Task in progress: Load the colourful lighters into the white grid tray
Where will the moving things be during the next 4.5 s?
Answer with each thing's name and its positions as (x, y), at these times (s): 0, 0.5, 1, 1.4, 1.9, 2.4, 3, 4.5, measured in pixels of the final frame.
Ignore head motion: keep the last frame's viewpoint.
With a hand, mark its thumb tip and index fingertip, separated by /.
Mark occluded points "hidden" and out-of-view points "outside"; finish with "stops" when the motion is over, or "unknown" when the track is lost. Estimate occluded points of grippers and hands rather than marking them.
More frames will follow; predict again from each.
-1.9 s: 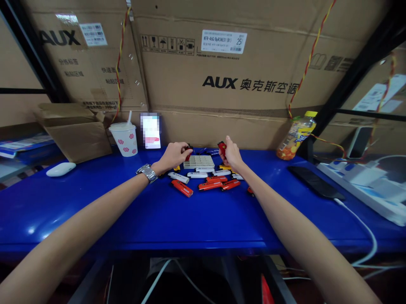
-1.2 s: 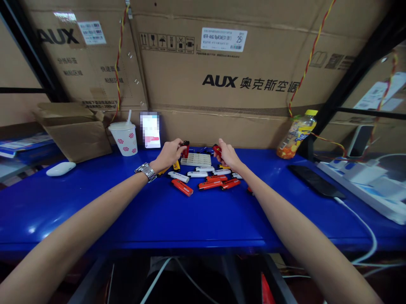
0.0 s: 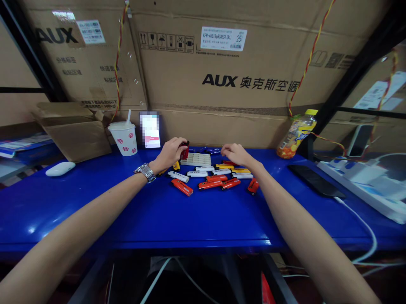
dark red lighter: (228, 163) (227, 159) (231, 144) (230, 143) (212, 148) (191, 156) (189, 156) (188, 154)
white lighter: (179, 177) (179, 177) (179, 177) (179, 177) (179, 177) (179, 177) (179, 177) (182, 162)
left hand: (185, 146)/(188, 144) (186, 149)/(188, 146) (188, 152)/(186, 146) (191, 154)/(189, 147) (188, 153)/(191, 147) (181, 150)/(186, 146) (183, 160)/(181, 164) (183, 162)/(181, 160)
right hand: (224, 151)/(222, 156) (229, 164)/(227, 160) (221, 141)/(232, 150) (223, 144)/(230, 150) (211, 143)/(210, 150) (197, 155)/(193, 153) (198, 156)/(197, 154) (201, 167)/(199, 163)

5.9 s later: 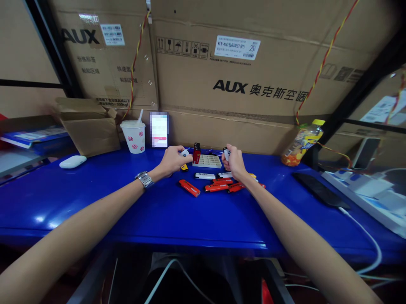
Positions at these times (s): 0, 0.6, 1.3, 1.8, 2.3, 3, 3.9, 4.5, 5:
white lighter: (185, 154) (183, 153) (183, 153) (184, 154) (187, 152) (212, 147) (202, 151) stops
white lighter: (226, 155) (215, 151) (205, 147) (203, 150) (202, 150) hidden hidden hidden hidden
white lighter: (205, 176) (205, 176) (205, 176) (205, 176) (205, 176) (205, 176) (195, 167) (189, 156) (189, 156)
left hand: (191, 157)/(188, 158) (191, 157)/(185, 157) (188, 158)/(184, 157) (188, 160)/(185, 158) (192, 158)/(189, 155) (198, 165)/(197, 164) (200, 162)/(195, 159) (197, 154)/(196, 155) (194, 147)/(190, 158)

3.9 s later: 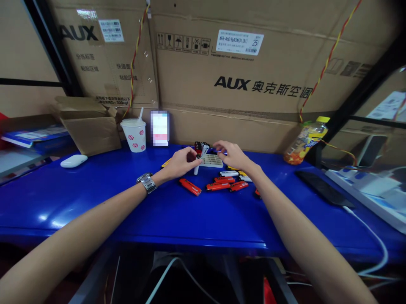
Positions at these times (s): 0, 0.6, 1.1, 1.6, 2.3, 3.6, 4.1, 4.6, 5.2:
white lighter: (197, 166) (191, 155) (190, 155) (188, 156) (188, 156) (191, 155) (191, 156) (189, 152) (189, 153)
white lighter: (229, 173) (229, 173) (226, 172) (222, 151) hidden hidden (224, 152) (215, 153) (206, 154)
left hand: (202, 161)/(197, 158) (199, 153)/(198, 154) (196, 146)/(192, 157) (196, 156)/(188, 160) (193, 159)/(187, 159) (201, 153)/(184, 163) (200, 159)/(187, 163) (197, 156)/(186, 159) (192, 157)/(188, 159)
right hand: (220, 154)/(212, 148) (222, 164)/(215, 160) (225, 175)/(223, 172) (215, 147)/(220, 150) unknown

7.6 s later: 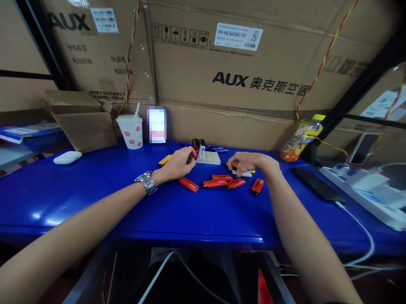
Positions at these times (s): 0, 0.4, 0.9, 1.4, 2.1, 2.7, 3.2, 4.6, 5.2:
white lighter: (244, 174) (221, 153) (221, 146) (214, 150) (203, 154) stops
yellow lighter: hidden hidden hidden hidden (171, 165) (175, 160) (178, 151) (184, 149) (182, 151)
yellow lighter: (236, 165) (236, 165) (236, 165) (236, 165) (236, 165) (236, 165) (229, 161) (222, 151) (225, 148)
left hand: (192, 161)/(194, 160) (192, 161)/(195, 160) (192, 162)/(195, 161) (192, 162)/(195, 161) (176, 151)/(175, 152) (179, 162)/(171, 161) (184, 152)/(178, 154) (189, 138)/(182, 150) (183, 143)/(184, 142)
right hand: (237, 174)/(232, 171) (215, 150)/(215, 148) (216, 139)/(216, 147) unknown

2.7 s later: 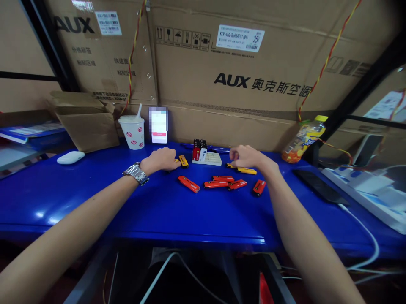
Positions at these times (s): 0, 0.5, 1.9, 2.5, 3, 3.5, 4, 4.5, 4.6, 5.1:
yellow lighter: (176, 160) (179, 152) (185, 150) (183, 151) (181, 152) (184, 149) (188, 147) (195, 151) (197, 150) (213, 148)
yellow lighter: (232, 165) (230, 162) (223, 151) (226, 149) (225, 148) (215, 145) (209, 146) hidden hidden hidden
left hand: (180, 163)/(172, 161) (184, 153)/(178, 155) (190, 138)/(183, 150) (184, 144)/(185, 143) (181, 142)/(183, 141) (184, 140)/(185, 147) (188, 149)/(191, 147) (194, 153)/(195, 144) (196, 152)/(196, 145) (177, 160)/(188, 158)
right hand: (235, 164)/(231, 160) (231, 165)/(227, 157) (219, 139)/(221, 156) (216, 148)/(225, 155) (216, 150)/(225, 155) (214, 141)/(212, 145) (210, 146)/(209, 151) (201, 146)/(202, 147) (201, 146)/(204, 147) (218, 145)/(221, 144)

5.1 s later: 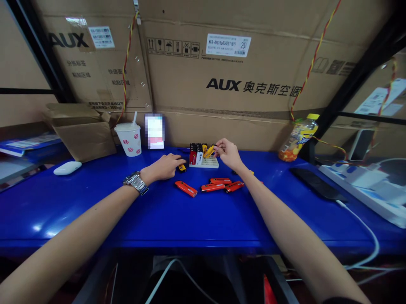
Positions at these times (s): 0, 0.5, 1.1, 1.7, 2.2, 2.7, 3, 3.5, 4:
yellow lighter: (182, 167) (182, 171) (183, 162) (181, 156) (181, 157) (179, 153) (180, 155) (181, 156) (185, 157)
yellow lighter: (251, 173) (251, 173) (227, 157) (222, 149) (226, 145) (221, 146) (213, 145) (205, 154) hidden
left hand: (174, 165)/(186, 162) (177, 168)/(185, 170) (181, 166)/(184, 166) (192, 155)/(180, 164) (187, 159)/(178, 163) (186, 156)/(178, 159) (184, 157)/(179, 160) (184, 159)/(180, 161) (186, 161)/(183, 161)
right hand: (214, 148)/(217, 147) (219, 155)/(212, 150) (226, 156)/(225, 153) (220, 138)/(223, 152) (219, 146)/(226, 153) (213, 144)/(219, 152) (212, 143)/(212, 150) (205, 153)/(206, 152) (199, 153)/(202, 156)

